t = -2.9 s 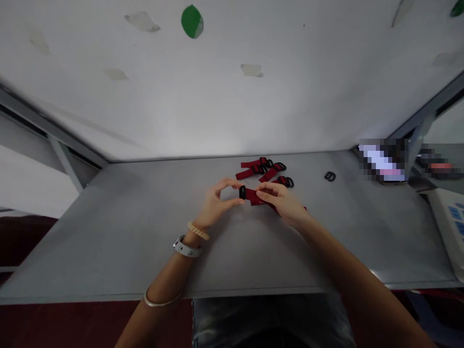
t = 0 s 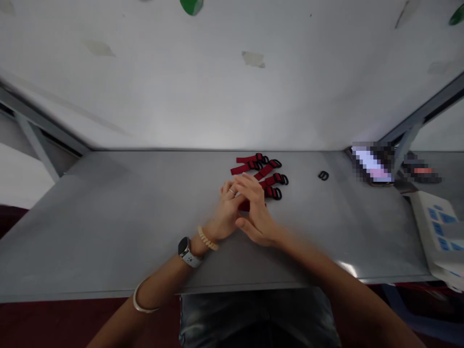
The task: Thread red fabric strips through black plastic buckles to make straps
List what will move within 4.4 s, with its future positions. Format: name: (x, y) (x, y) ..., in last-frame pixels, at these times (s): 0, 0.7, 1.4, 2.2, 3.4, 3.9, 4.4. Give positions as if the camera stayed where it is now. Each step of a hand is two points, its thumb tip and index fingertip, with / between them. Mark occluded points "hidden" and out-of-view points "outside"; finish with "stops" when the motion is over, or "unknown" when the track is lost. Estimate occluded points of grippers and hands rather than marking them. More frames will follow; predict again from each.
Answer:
red fabric strip: (244, 205) (248, 185) (234, 199) (221, 193) (228, 196) stops
black plastic buckle: hidden (231, 182) hidden hidden hidden hidden (216, 192)
black plastic buckle: (323, 175) (323, 175) (323, 175) (304, 178) (252, 189) (247, 190) (261, 192)
right hand: (236, 217)/(233, 183) (264, 185)/(266, 177) (263, 179)/(264, 173) (301, 175)/(303, 173) (254, 197)/(250, 182) (251, 194)/(250, 186) (257, 193)/(257, 191)

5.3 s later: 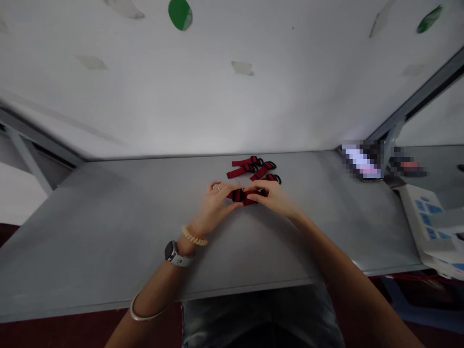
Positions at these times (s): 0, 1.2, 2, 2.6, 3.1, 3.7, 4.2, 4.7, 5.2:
black plastic buckle: (238, 195) (243, 192) (245, 195) (241, 195) (242, 200) (241, 203) (241, 205) (244, 203) (247, 201)
left hand: (242, 201)/(242, 189) (245, 201)/(238, 177) (246, 202)/(237, 183) (246, 203)/(236, 180) (240, 206)/(244, 184) (238, 207)/(248, 185) (241, 209)/(249, 186) (246, 211)/(247, 188) (249, 209)/(236, 184)
right hand: (248, 195)/(244, 193) (240, 199)/(239, 188) (238, 202)/(235, 191) (253, 186)/(246, 185) (248, 192)/(252, 187) (247, 196)/(253, 191) (246, 198)/(250, 194) (249, 198)/(245, 199) (249, 192)/(259, 188)

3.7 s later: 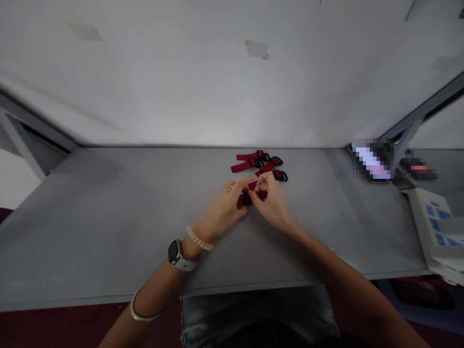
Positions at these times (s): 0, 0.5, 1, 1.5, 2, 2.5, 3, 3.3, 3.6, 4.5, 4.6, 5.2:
red fabric strip: (248, 197) (247, 200) (244, 200) (246, 197) (246, 197) (246, 195) (247, 191) (247, 192) (249, 195) (254, 191) (254, 190) (247, 195)
black plastic buckle: (246, 198) (246, 201) (249, 199) (252, 196) (254, 197) (252, 193) (251, 189) (252, 191) (251, 190) (251, 187) (251, 188) (252, 194)
left hand: (243, 203)/(255, 180) (245, 205)/(256, 181) (251, 207)/(253, 183) (255, 205)/(242, 178) (257, 205)/(246, 179) (257, 203)/(243, 179) (255, 198)/(234, 172) (255, 198)/(238, 174) (259, 203)/(241, 178) (252, 194)/(234, 173) (251, 193)/(235, 173) (250, 201)/(254, 188)
right hand: (252, 192)/(260, 186) (252, 194)/(257, 189) (255, 193)/(251, 195) (255, 188)/(266, 184) (260, 189)/(267, 183) (256, 187)/(261, 185) (258, 181)/(269, 180) (257, 182)/(270, 181) (260, 184)/(271, 181) (260, 178)/(271, 180) (263, 174)/(270, 178) (257, 178)/(261, 184)

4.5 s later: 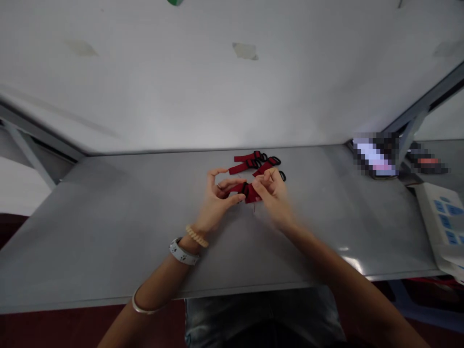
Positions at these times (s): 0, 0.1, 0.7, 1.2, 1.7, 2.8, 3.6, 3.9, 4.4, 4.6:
left hand: (246, 196)/(228, 176) (245, 195)/(230, 175) (246, 203)/(249, 190) (239, 199)/(239, 188) (241, 200)/(245, 190) (243, 199)/(239, 186) (245, 197)/(231, 180) (243, 191)/(236, 192) (241, 196)/(237, 202) (238, 197)/(235, 201)
right hand: (253, 180)/(265, 182) (256, 176)/(264, 180) (249, 180)/(255, 186) (244, 193)/(242, 194) (245, 192)/(246, 195) (244, 190)/(246, 193) (242, 203)/(243, 187) (244, 199)/(245, 188) (242, 203)/(238, 191) (241, 202)/(237, 190)

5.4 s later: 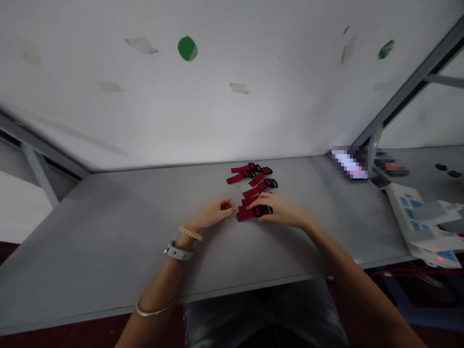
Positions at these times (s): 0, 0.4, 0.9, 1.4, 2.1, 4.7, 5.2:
red fabric strip: (251, 213) (270, 209) (263, 215) (265, 214) (266, 204) (253, 200) (253, 200)
black plastic buckle: (258, 211) (280, 206) (273, 212) (270, 212) hidden (259, 199) (259, 199)
black plastic buckle: (268, 210) (284, 207) (265, 201) stops
red strap with black buckles: (241, 177) (241, 177) (241, 177) (241, 177) (240, 175) (249, 168) (249, 168)
red strap with black buckles: (260, 188) (260, 188) (260, 188) (264, 183) (261, 185) (251, 182) (251, 182)
red strap with black buckles: (255, 198) (255, 198) (255, 198) (262, 196) (264, 194) (254, 189) (254, 189)
left hand: (235, 209)/(233, 213) (259, 221)/(262, 201) (252, 211)/(253, 199) (252, 184)/(252, 173) (249, 176)/(249, 166) unknown
right hand: (258, 218)/(249, 208) (277, 214)/(271, 200) (272, 219)/(272, 194) (277, 180)/(275, 171) (277, 165)/(268, 162) unknown

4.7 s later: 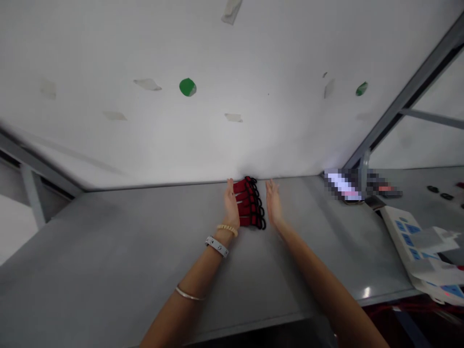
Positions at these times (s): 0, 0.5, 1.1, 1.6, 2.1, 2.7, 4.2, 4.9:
red fabric strip: (248, 221) (248, 221) (249, 229) (247, 229) (248, 230) (256, 226) (246, 228) (245, 234)
black plastic buckle: (254, 220) (254, 220) (257, 228) (254, 226) (252, 230) (250, 227) (232, 226) hidden
black plastic buckle: (262, 223) (262, 223) (267, 227) hidden hidden hidden (264, 229) (265, 234)

